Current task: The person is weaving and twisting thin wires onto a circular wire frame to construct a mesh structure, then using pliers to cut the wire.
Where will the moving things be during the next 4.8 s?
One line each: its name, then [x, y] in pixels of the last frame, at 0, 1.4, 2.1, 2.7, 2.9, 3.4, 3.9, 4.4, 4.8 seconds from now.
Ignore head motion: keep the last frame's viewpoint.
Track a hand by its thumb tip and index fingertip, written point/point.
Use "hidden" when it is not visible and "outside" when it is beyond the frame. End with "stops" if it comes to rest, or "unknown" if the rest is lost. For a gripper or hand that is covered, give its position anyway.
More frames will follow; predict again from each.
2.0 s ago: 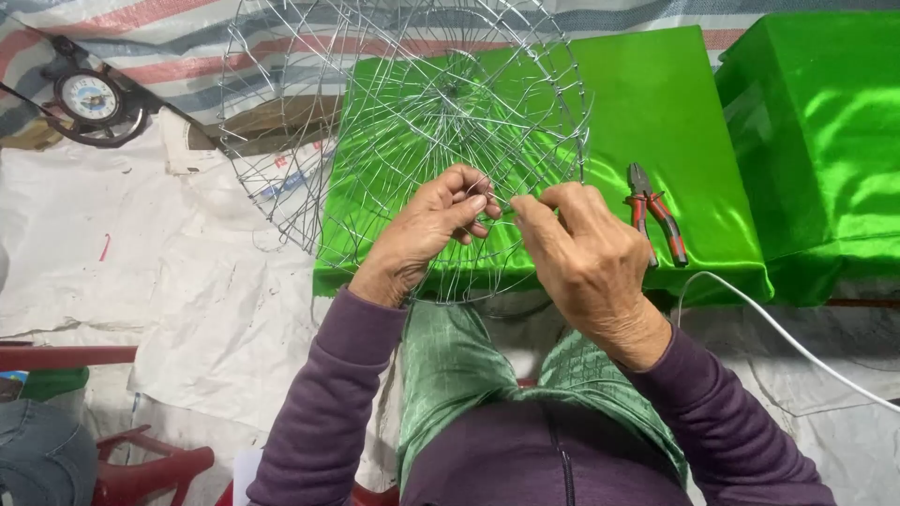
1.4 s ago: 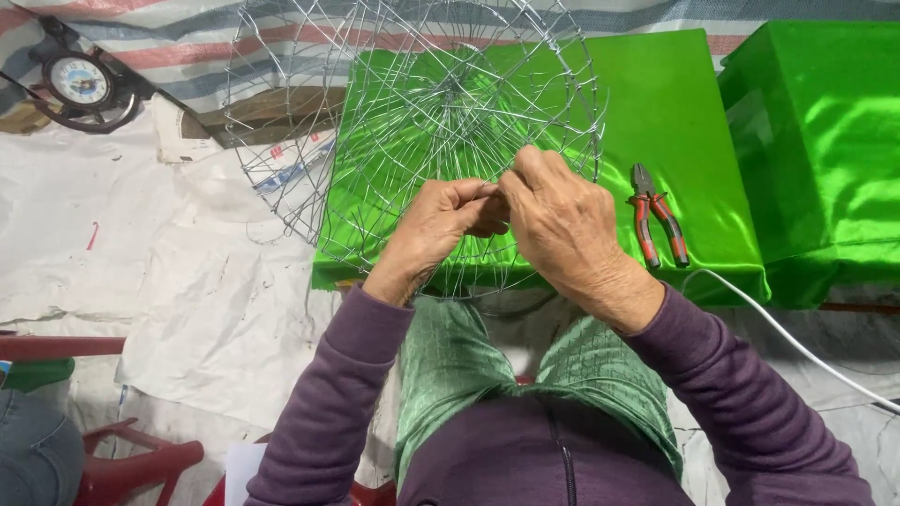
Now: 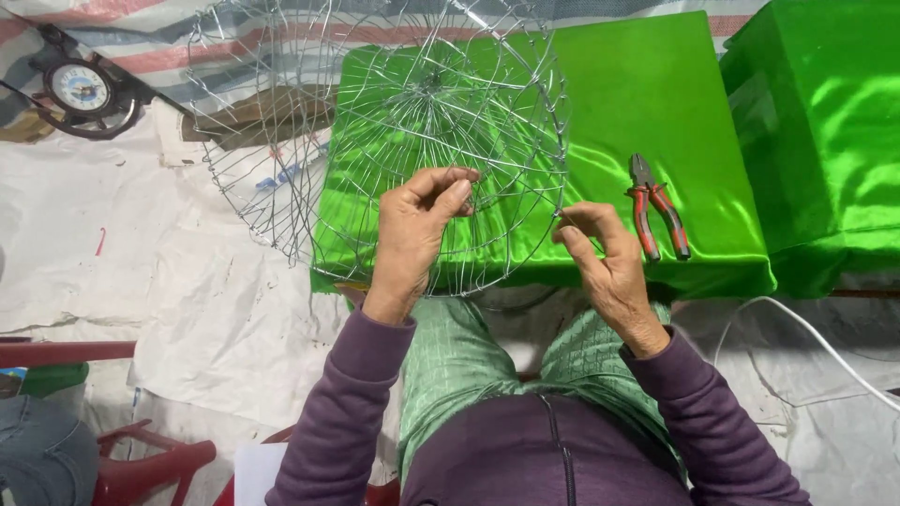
left hand: [466, 184]/[469, 171] [466, 183]/[457, 181] [470, 181]/[463, 187] [459, 172]/[455, 179] [455, 176]/[448, 183] [448, 180]/[442, 180] [443, 178]/[440, 183] [517, 248]/[524, 229] [518, 257]/[533, 247]
right hand: [566, 228]/[563, 212] [584, 205]/[569, 203] [553, 201]/[549, 201] [542, 205]/[505, 183] [543, 210]/[495, 189] [539, 223]/[536, 182] [574, 234]/[561, 222] [574, 248]/[562, 233] [576, 242]/[567, 229]

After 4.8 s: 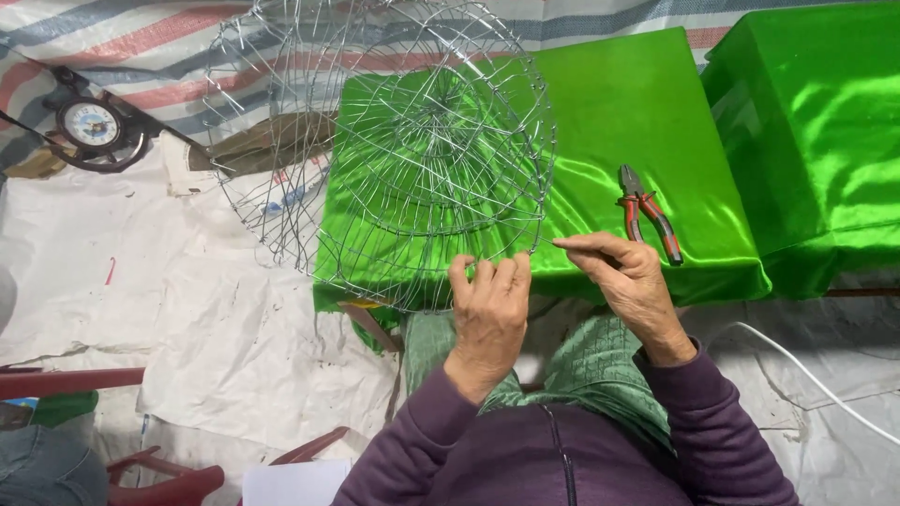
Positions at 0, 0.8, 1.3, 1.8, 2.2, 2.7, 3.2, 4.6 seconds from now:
round wire mesh basket frame: [385, 148] [403, 141] [398, 140] [394, 144] [393, 149] [401, 140] [400, 143] [397, 148]
left hand: [510, 269]/[523, 258] [448, 223]/[432, 206] [444, 220]/[446, 202] [457, 224]/[457, 206] [452, 218]/[452, 199] [474, 216]/[478, 214] [468, 207]/[476, 208] [431, 233]/[444, 220]
right hand: [562, 251]/[553, 239] [571, 262]/[563, 248] [582, 258]/[571, 238] [481, 195]/[483, 195] [488, 196]/[485, 204] [520, 207]/[518, 206] [526, 209]/[521, 214] [525, 214]/[524, 221]

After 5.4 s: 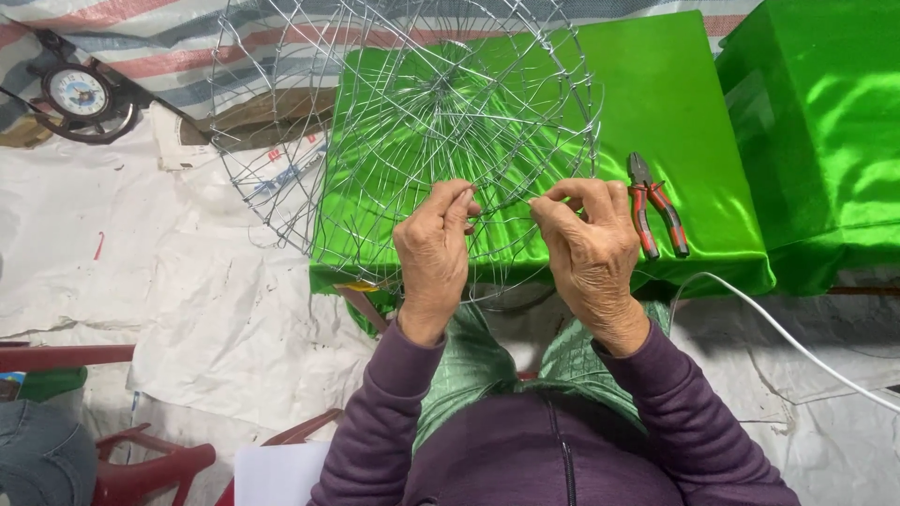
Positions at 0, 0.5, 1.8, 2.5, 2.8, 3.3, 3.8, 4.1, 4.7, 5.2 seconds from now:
round wire mesh basket frame: [411, 119] [401, 124] [401, 121] [413, 111] [406, 109] [405, 128] [402, 125] [399, 123] [394, 132] [410, 129]
left hand: [463, 190]/[476, 188] [452, 190]/[464, 186] [489, 207]/[494, 191] [496, 185]/[498, 192] [493, 183]/[498, 194] [476, 198]/[479, 196] [477, 204]/[473, 205] [479, 205]/[475, 204] [473, 211]/[473, 201] [451, 213]/[458, 203]
right hand: [541, 202]/[536, 207] [532, 199]/[525, 205] [521, 189]/[515, 199] [585, 239]/[577, 256] [579, 228]/[585, 253] [592, 243]/[602, 275] [584, 248]/[595, 282] [577, 242]/[588, 275] [560, 229]/[569, 260] [581, 245]/[590, 278]

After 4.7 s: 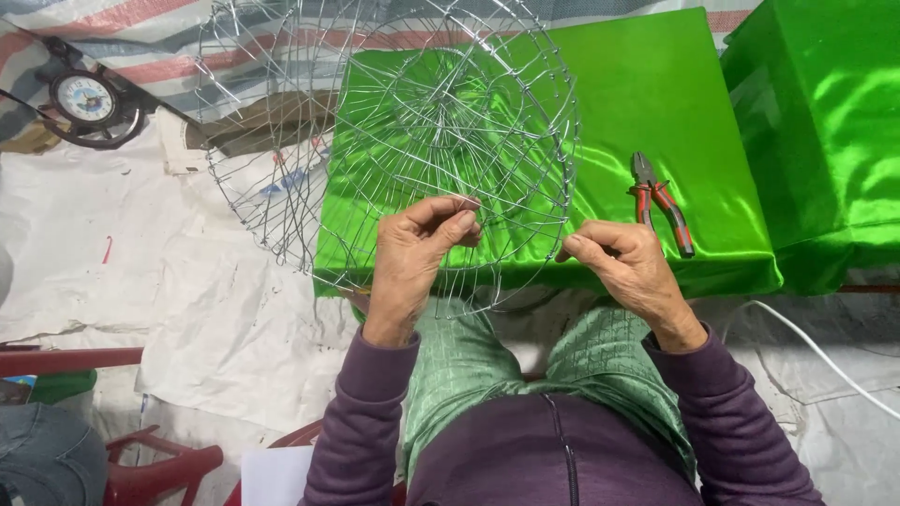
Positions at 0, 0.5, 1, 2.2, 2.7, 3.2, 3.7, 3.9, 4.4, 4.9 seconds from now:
round wire mesh basket frame: [394, 138] [409, 134] [414, 132] [409, 138] [401, 140] [408, 133] [397, 133] [399, 133] [402, 132] [407, 128]
left hand: [474, 215]/[473, 206] [452, 218]/[458, 208] [437, 188]/[445, 176] [505, 209]/[503, 214] [491, 206]/[490, 212] [477, 215]/[478, 221] [474, 219]/[487, 234] [453, 214]/[479, 206] [473, 213]/[488, 209] [480, 212]/[489, 195]
right hand: [562, 233]/[571, 263] [583, 248]/[592, 281] [636, 219]/[617, 223] [577, 263]/[589, 236] [564, 207]/[598, 159] [564, 217]/[593, 170] [566, 271]/[575, 236] [566, 267]/[564, 276] [569, 263]/[567, 280] [574, 257]/[575, 276]

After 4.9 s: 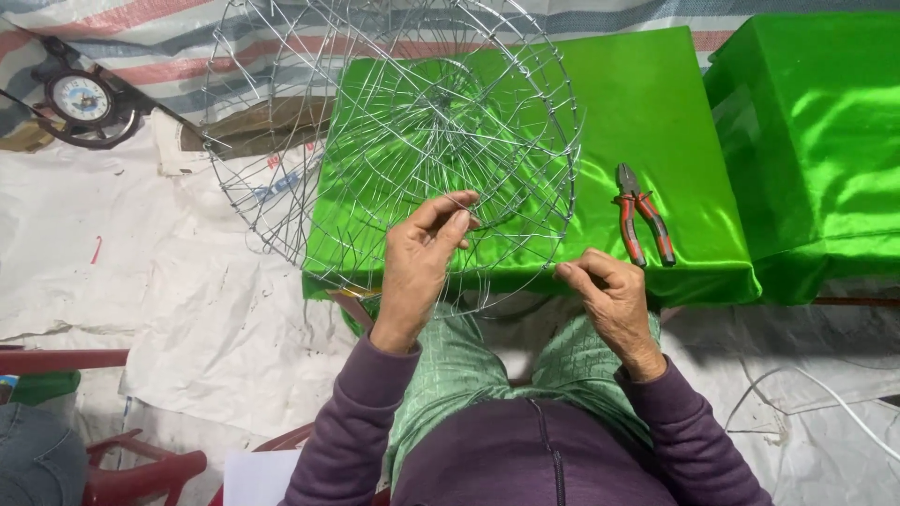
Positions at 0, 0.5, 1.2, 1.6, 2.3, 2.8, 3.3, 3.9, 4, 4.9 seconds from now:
round wire mesh basket frame: [397, 134] [392, 139] [392, 129] [381, 132] [380, 145] [401, 141] stops
left hand: [465, 216]/[475, 200] [468, 207]/[475, 207] [468, 221]/[465, 248] [456, 221]/[458, 243] [474, 247]/[470, 245] [472, 240]/[483, 239] [479, 239]/[490, 250] [477, 230]/[479, 239] [473, 229]/[479, 240] [482, 242]/[473, 239]
right hand: [558, 261]/[558, 280] [566, 245]/[574, 257] [529, 293]/[531, 319] [535, 291]/[536, 313] [536, 288]/[534, 309] [550, 295]/[548, 312] [550, 294]/[548, 313] [552, 294]/[554, 318] stops

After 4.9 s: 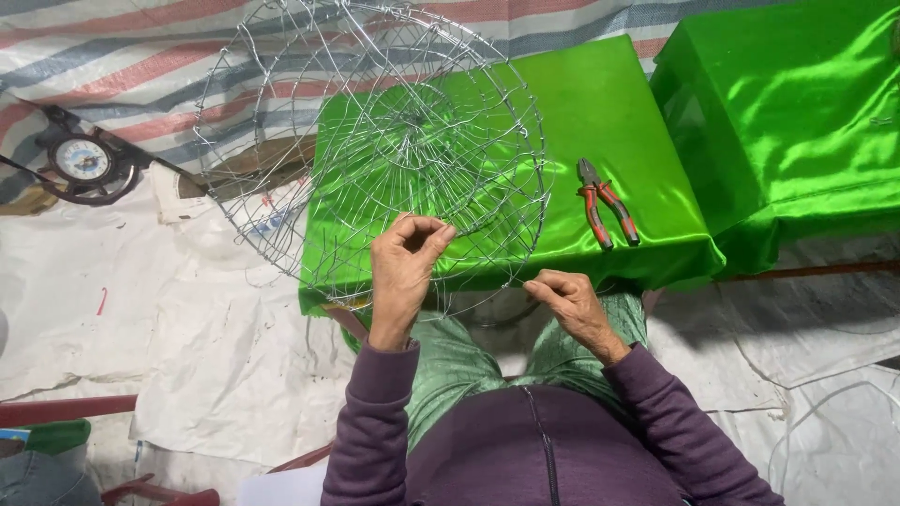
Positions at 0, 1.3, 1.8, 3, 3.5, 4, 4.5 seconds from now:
round wire mesh basket frame: [375, 155] [363, 150] [365, 149] [362, 152] [362, 154] [359, 158] [359, 163]
right hand: [525, 281]/[528, 304] [545, 297]/[546, 315] [546, 297]/[545, 315] [544, 292]/[544, 313] [543, 294]/[546, 315] [545, 301]/[548, 324] [547, 304]/[552, 329]

